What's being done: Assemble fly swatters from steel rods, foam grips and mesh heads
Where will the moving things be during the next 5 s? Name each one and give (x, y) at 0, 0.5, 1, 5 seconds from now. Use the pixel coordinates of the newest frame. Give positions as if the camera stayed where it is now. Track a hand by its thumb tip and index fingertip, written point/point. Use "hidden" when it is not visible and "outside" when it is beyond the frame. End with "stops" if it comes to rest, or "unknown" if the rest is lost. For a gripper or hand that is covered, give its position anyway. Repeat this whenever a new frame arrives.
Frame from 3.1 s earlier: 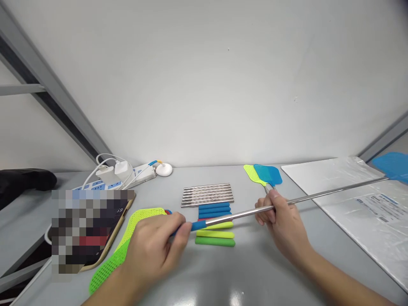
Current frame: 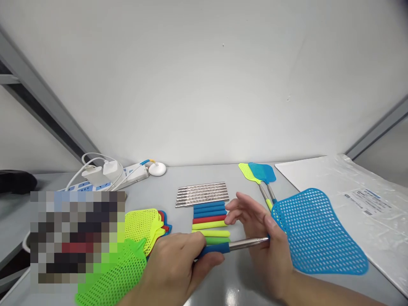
blue fly swatter: (280, 235) (261, 222) (239, 198) (255, 191)
left hand: (215, 247)/(197, 261) (214, 252)/(213, 251) (198, 240)/(209, 218) (294, 246)/(277, 223)
right hand: (264, 210)/(242, 196) (254, 203)/(229, 193) (263, 197)/(252, 202) (266, 187)/(266, 182)

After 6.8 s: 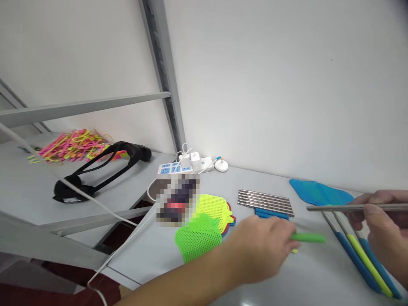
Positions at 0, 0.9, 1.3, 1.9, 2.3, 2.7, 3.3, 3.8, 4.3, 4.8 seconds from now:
telescopic steel rod: (363, 207) outside (386, 270) (330, 232) (310, 222) (305, 232) (304, 239) (327, 233) (353, 227) (355, 239)
green foam grip: (303, 237) (276, 229) (278, 228) (282, 226) (268, 217) (277, 228) (279, 233) (294, 241) (351, 228) outside
green mesh swatter head: (198, 238) (198, 238) (198, 238) (198, 238) (198, 238) (198, 238) (198, 238) (198, 238) (198, 238) (209, 243)
left hand: (300, 249)/(293, 237) (282, 230)/(283, 237) (274, 239)/(273, 246) (280, 221)/(281, 218) (263, 206)/(262, 214) (275, 219)/(282, 221) (279, 222)/(286, 227) (299, 253)/(303, 238) (213, 227)/(206, 201) (212, 255)/(211, 216)
right hand: (361, 205)/(373, 205) (392, 284)/(372, 265) (352, 268)/(334, 256) (325, 234)/(317, 234) (319, 228)/(315, 227) (320, 245)/(303, 231) (312, 254)/(295, 243) (307, 246)/(293, 237) (346, 235)/(334, 225) (340, 240)/(337, 233)

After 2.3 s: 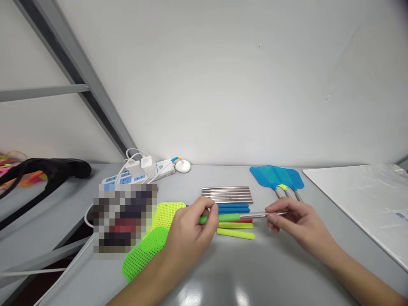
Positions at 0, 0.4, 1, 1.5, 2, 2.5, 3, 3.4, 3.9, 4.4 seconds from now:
telescopic steel rod: (255, 216) (251, 229) (250, 237) (267, 220) (282, 206) (281, 215) (279, 226) (289, 199) (282, 209) (284, 218)
green foam grip: (222, 218) (227, 230) (229, 235) (249, 235) (293, 210) (334, 241) (344, 254) (323, 184) (307, 189) (319, 197)
green mesh swatter head: (145, 253) (145, 253) (145, 253) (145, 253) (145, 253) (163, 264) (161, 258) (241, 237) (240, 251) (236, 254)
left hand: (215, 209)/(215, 218) (222, 223)/(232, 221) (226, 225)/(236, 226) (249, 249)/(254, 231) (160, 249)/(153, 218) (166, 280)/(160, 236) (140, 290)/(156, 280) (236, 202)/(236, 203) (236, 217)/(235, 219) (236, 219)/(233, 221)
right hand: (268, 215)/(266, 215) (270, 231)/(255, 223) (263, 244)/(248, 238) (260, 235)/(249, 230) (287, 217)/(278, 210) (282, 224)/(280, 218) (288, 235)/(281, 228) (301, 181)/(291, 194) (292, 187)/(287, 201) (291, 199)/(286, 213)

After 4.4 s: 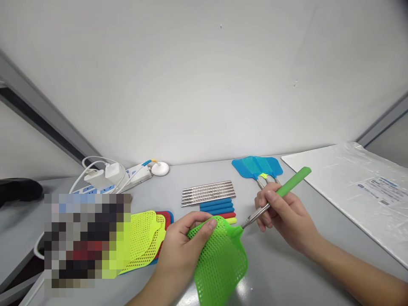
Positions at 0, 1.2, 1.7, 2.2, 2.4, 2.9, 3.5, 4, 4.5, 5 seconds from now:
telescopic steel rod: (261, 211) (244, 193) (246, 211) (243, 202) (234, 224) (233, 245) (217, 222) (198, 282) (203, 226) (195, 227)
green foam grip: (291, 184) (272, 187) hidden hidden hidden hidden hidden hidden hidden (302, 186)
green mesh swatter head: (219, 257) (193, 206) (197, 215) (194, 194) (175, 222) (175, 221) (116, 205) outside outside outside
left hand: (215, 220)/(214, 223) (193, 206)/(195, 193) (207, 215)/(209, 207) (157, 214)/(208, 207) (210, 226)/(223, 226) (221, 242)/(227, 239) (173, 215)/(179, 215) (228, 267)/(216, 285) (173, 225)/(169, 260) (176, 220)/(173, 256)
right hand: (267, 191)/(263, 206) (265, 194)/(264, 186) (258, 213)/(255, 211) (251, 210)/(248, 212) (243, 229)/(240, 226) (237, 245)/(239, 271) (240, 231)/(254, 248) (234, 269)/(242, 276) (260, 204)/(261, 206) (261, 203)/(257, 199)

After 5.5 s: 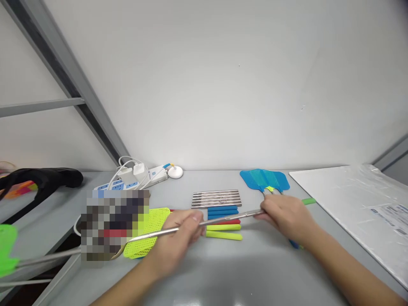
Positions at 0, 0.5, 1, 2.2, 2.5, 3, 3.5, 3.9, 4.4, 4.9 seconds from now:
telescopic steel rod: (172, 230) (164, 223) (166, 223) (245, 196) (266, 215) (265, 203) (285, 239) (281, 221) (266, 199) (280, 229)
green foam grip: (304, 201) (313, 207) (313, 198) (339, 184) (341, 188) (346, 198) (354, 212) (352, 207) (350, 202) (357, 232)
green mesh swatter head: (5, 251) outside hidden (77, 215) (97, 216) (130, 191) (112, 282) (162, 207) (146, 197) (163, 226)
left hand: (198, 212)/(196, 240) (203, 207)/(197, 232) (198, 206)/(200, 231) (165, 188)/(178, 213) (183, 198)/(196, 225) (151, 186)/(165, 191) (228, 238)/(225, 271) (188, 212)/(199, 234) (170, 188)/(170, 211) (195, 217)/(199, 247)
right hand: (259, 213)/(269, 217) (261, 210)/(270, 218) (266, 199)/(275, 208) (273, 197)/(270, 194) (256, 217)/(253, 214) (272, 207)/(269, 206) (238, 250)/(242, 253) (256, 220)/(253, 218) (270, 202)/(269, 200) (249, 230)/(249, 228)

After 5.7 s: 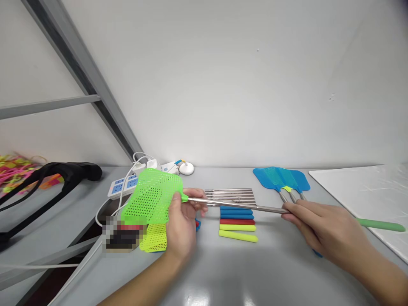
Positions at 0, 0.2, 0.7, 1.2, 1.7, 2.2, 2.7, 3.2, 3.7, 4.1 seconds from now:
telescopic steel rod: (271, 209) (269, 212) (244, 237) (235, 213) (235, 206) (239, 234) (238, 231) (296, 179) (292, 194) (291, 195)
green foam grip: (385, 233) (380, 230) (339, 223) (309, 218) (286, 214) (259, 245) (258, 245) (308, 190) hidden hidden
green mesh swatter head: (153, 197) (153, 200) (184, 216) (160, 199) (152, 195) (186, 211) (189, 199) (271, 157) (272, 173) (275, 173)
left hand: (179, 191)/(197, 197) (181, 194)/(201, 203) (214, 221)/(242, 235) (185, 193)/(205, 201) (178, 190)/(199, 194) (214, 216)/(240, 227) (214, 212)/(233, 216) (232, 229)/(243, 229) (237, 244)/(247, 241) (237, 245)/(247, 242)

